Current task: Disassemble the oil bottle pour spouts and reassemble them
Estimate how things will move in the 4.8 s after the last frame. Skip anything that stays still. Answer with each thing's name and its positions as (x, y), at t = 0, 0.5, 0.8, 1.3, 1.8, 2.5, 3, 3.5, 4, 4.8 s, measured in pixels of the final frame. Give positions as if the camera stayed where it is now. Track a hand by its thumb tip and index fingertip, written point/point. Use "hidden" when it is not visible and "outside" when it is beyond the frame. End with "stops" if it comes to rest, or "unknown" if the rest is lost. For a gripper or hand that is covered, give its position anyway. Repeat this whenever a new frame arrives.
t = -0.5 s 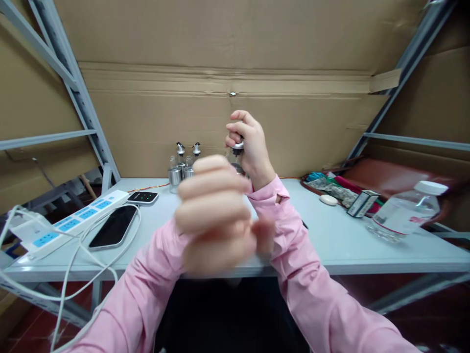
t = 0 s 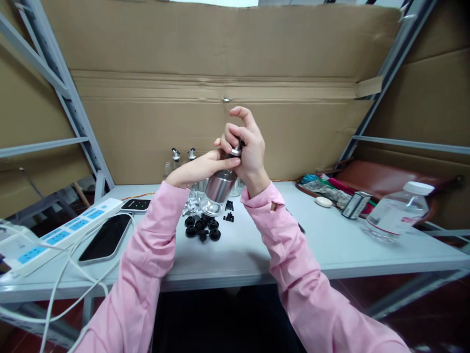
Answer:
glass oil bottle with steel sleeve: (219, 186) (211, 187) (205, 191) (195, 195) (182, 181) (198, 175) (206, 176) (206, 171) stops
silver and black pour spout: (235, 151) (232, 159) (230, 158) (225, 161) (246, 151) (250, 148) (239, 169) (239, 194) (242, 197) (224, 200)
left hand: (239, 161)/(239, 161) (237, 173)/(238, 165) (238, 175)/(229, 175) (225, 183)/(219, 180) (208, 169)/(204, 161) (204, 160)/(200, 156) (209, 171)/(204, 160) (182, 161)/(165, 151) (191, 163)/(180, 152) (228, 207)/(221, 203)
right hand: (227, 125)/(230, 114) (240, 107)/(238, 120) (258, 109)/(246, 118) (245, 123)/(234, 126) (262, 108)/(254, 119) (272, 114)/(268, 121) (254, 136)/(251, 143) (238, 170)/(242, 174) (241, 177)/(244, 178) (229, 188)/(228, 182)

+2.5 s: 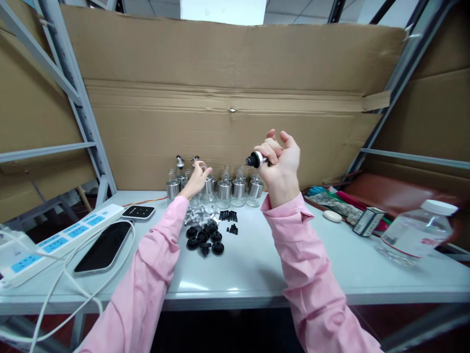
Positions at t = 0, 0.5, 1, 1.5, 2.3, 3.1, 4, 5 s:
glass oil bottle with steel sleeve: (202, 183) (210, 184) (211, 180) stops
silver and black pour spout: (257, 159) (246, 180) (245, 205) (247, 209) (229, 211) (222, 211) (218, 210) (214, 205)
small black spout lever: hidden hidden hidden hidden hidden (226, 202) (231, 204) (238, 217)
left hand: (209, 168)/(205, 164) (214, 179)/(209, 168) (187, 168)/(170, 158) (195, 171)/(185, 159) (232, 218)/(225, 214) (226, 216)/(224, 216) (221, 210)/(216, 216) (220, 206)/(214, 201)
right hand: (282, 125)/(278, 133) (262, 147)/(259, 154) (243, 181)/(248, 184) (247, 187)/(250, 188) (234, 199)/(234, 192) (222, 205)/(218, 199) (230, 202)/(232, 208) (244, 217)/(236, 218)

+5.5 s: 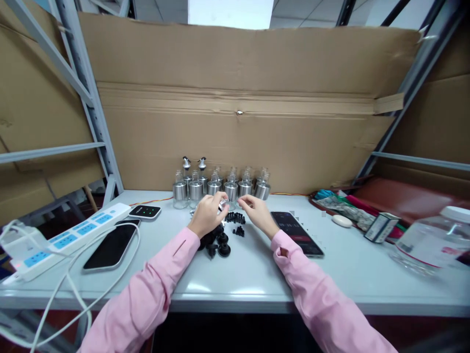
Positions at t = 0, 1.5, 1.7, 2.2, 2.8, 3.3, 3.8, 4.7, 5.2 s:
tiny black spout cap: hidden hidden (233, 207) (235, 216) (235, 224) (233, 228) hidden hidden hidden
left hand: (227, 206)/(227, 200) (232, 211)/(231, 210) stops
right hand: (239, 200)/(237, 204) (231, 202)/(242, 213) (232, 209)/(234, 215) (234, 217)/(235, 217) (234, 223)/(237, 223) (232, 227)/(233, 228) (230, 220)/(235, 230) (234, 224)/(239, 229) (232, 227)/(239, 231)

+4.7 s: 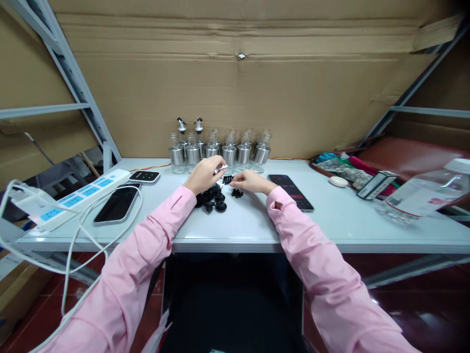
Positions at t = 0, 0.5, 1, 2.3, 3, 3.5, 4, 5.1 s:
right hand: (230, 185)/(236, 190) (229, 187)/(236, 191) (228, 190)/(236, 193) (227, 192)/(235, 193) (229, 191)/(235, 191) (229, 192)/(234, 195) (229, 191)/(235, 194) (229, 162)/(227, 168)

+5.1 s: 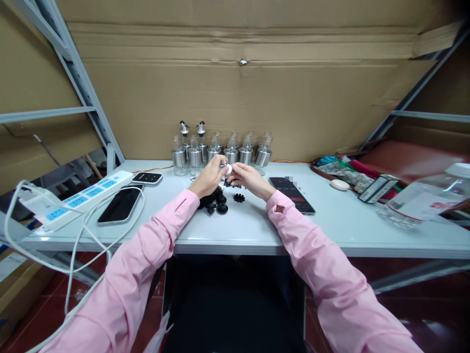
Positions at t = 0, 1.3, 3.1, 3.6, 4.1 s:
left hand: (227, 167)/(228, 164) (235, 180)/(228, 173) unknown
right hand: (231, 165)/(229, 171) (229, 165)/(230, 176) (230, 164)/(238, 182) (230, 164)/(238, 181) (229, 165)/(234, 179)

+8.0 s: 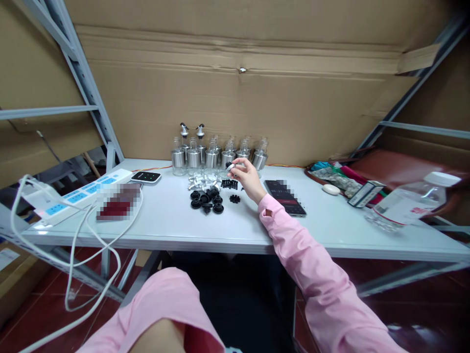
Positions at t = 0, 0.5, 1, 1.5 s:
right hand: (231, 169)/(235, 164) (231, 164)/(229, 161) (229, 165)/(224, 165) (229, 166)/(224, 166)

